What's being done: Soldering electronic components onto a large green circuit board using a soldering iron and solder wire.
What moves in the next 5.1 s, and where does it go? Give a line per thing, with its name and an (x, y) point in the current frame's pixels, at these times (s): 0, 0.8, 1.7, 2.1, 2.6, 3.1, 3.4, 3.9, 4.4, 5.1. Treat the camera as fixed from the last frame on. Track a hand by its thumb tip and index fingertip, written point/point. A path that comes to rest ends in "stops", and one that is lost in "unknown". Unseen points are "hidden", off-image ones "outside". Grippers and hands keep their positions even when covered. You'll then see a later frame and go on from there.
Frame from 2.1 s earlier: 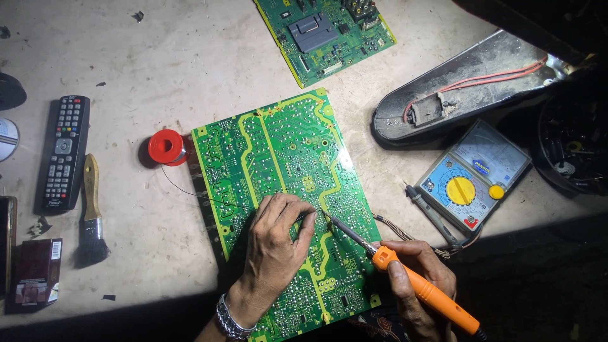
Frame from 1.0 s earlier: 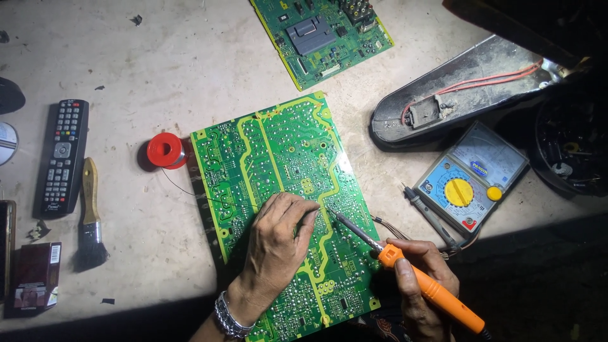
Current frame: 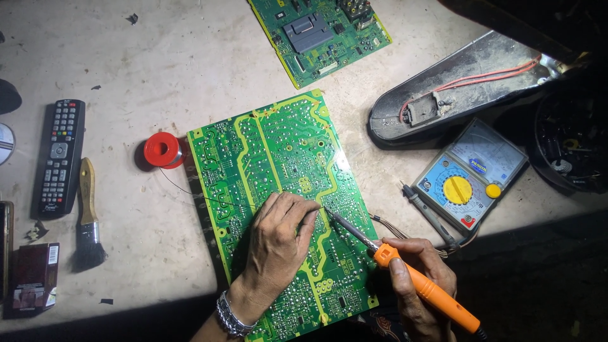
left hand: (316, 210)/(317, 205) (310, 210)/(315, 202) (315, 211)/(317, 196) (315, 211)/(318, 198) (314, 211)/(316, 197) (306, 207)/(305, 193) (308, 208)/(306, 194) (307, 211)/(307, 196) stops

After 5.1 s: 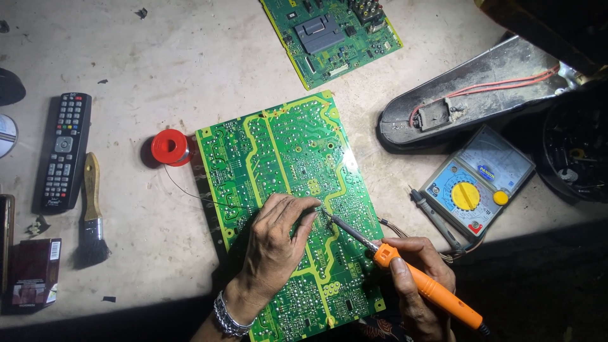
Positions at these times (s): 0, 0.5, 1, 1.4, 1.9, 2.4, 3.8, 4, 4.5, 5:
left hand: (317, 213)/(318, 202) (316, 213)/(319, 202) (312, 208)/(315, 195) (314, 209)/(317, 198) (314, 209)/(317, 198) (315, 209)/(319, 199) (315, 212)/(319, 202) (312, 208)/(316, 197) (313, 202)/(318, 188) (323, 204)/(327, 189)

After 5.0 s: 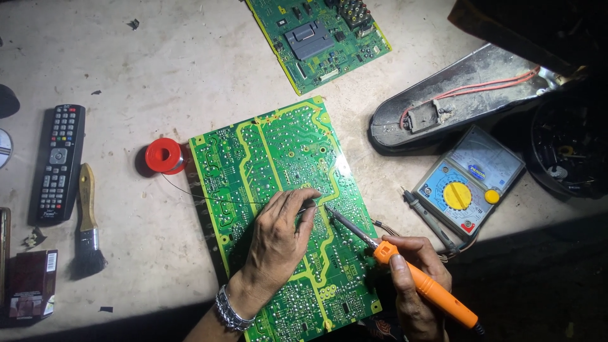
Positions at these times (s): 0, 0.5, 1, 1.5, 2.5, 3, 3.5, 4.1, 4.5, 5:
orange soldering iron: (400, 264) (398, 264) (400, 264) (402, 266) (401, 266) (415, 276) (407, 289) (423, 289) (427, 284) (425, 279)
thin solder wire: (217, 200) (217, 200) (217, 200) (216, 198) (217, 197) (196, 212) (211, 212) (197, 221) (181, 231) (178, 223)
left hand: (315, 207)/(319, 192) (315, 207)/(318, 193) (314, 206)/(319, 194) (315, 209)/(319, 197) (317, 208)/(321, 198) (293, 223)/(291, 215) (316, 243)/(317, 235) (288, 245)/(283, 239) (260, 245)/(255, 240) (242, 249)/(239, 242)
right hand: (395, 257)/(386, 242) (393, 257)/(383, 242) (394, 257)/(387, 242) (396, 259)/(387, 244) (395, 258)/(387, 245) (414, 272)/(404, 252) (400, 282)/(391, 263) (420, 284)/(411, 262) (428, 282)/(417, 259) (427, 278)/(415, 254)

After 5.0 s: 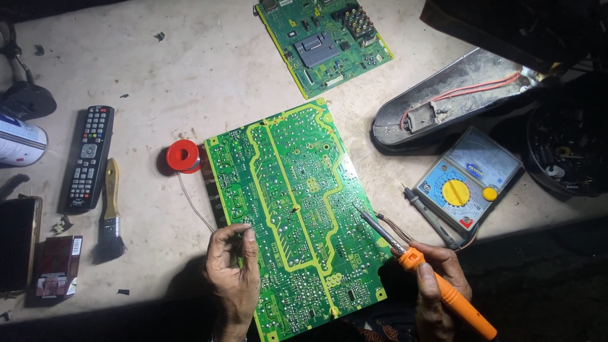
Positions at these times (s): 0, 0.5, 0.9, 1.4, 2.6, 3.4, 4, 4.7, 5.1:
orange soldering iron: (424, 269) (411, 260) (413, 254) (417, 256) (441, 274) (439, 234) (437, 269) (401, 283) (382, 273)
large green circuit board: (296, 215) (296, 215) (294, 215) (294, 216) (303, 214) (316, 202) stops
thin solder wire: (194, 208) (183, 207) (182, 209) (184, 207) (204, 212) (197, 212) (210, 215) (195, 218) (201, 215)
left hand: (251, 235)/(248, 229) (235, 233)/(234, 229) (241, 228)/(241, 223) (243, 227)/(243, 223) (276, 222)/(272, 219) (268, 222)/(267, 217) (292, 226)/(292, 224) (274, 225)/(275, 223) (293, 221)/(291, 217)
right hand: (425, 266)/(415, 246) (410, 256)/(402, 237) (417, 249)/(404, 233) (426, 253)/(409, 236) (442, 272)/(435, 252) (446, 233)/(433, 213) (435, 269)/(430, 244) (395, 277)/(390, 257) (374, 269)/(370, 249)

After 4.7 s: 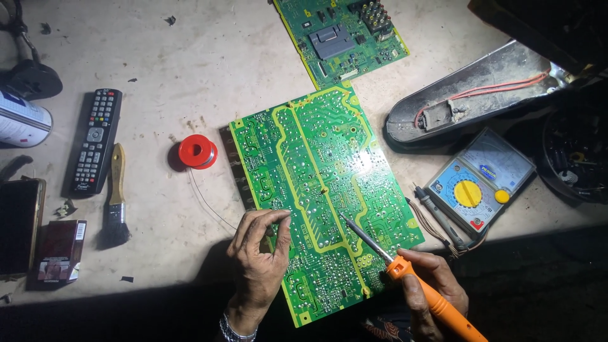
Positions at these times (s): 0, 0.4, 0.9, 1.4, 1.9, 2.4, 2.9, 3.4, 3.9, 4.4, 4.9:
orange soldering iron: (412, 279) (395, 269) (384, 266) (381, 267) (381, 267) (430, 247) (450, 243) (430, 258) (442, 246) (445, 234) (441, 236)
large green circuit board: (325, 197) (325, 197) (325, 197) (325, 197) (325, 197) (325, 196) (339, 209) (337, 211) (336, 211) stops
thin solder wire: (208, 205) (213, 202) (213, 202) (214, 202) (214, 202) (190, 197) (206, 199) (197, 202) (186, 199) stops
left hand: (287, 216)/(288, 214) (305, 213)/(304, 209) (305, 211)/(304, 208) (305, 211)/(304, 208) (305, 210)/(305, 207) (260, 196)/(261, 191) (274, 215)/(274, 211) (268, 224)/(268, 220) (258, 206)/(258, 203) stops
right hand: (407, 273)/(401, 254) (387, 264)/(382, 244) (374, 261)/(372, 241) (371, 261)/(369, 243) (371, 263)/(368, 245) (430, 243)/(429, 227) (452, 240)/(448, 221) (427, 255)/(428, 235) (440, 245)/(441, 226) (444, 229)/(442, 214) (440, 232)/(440, 216)

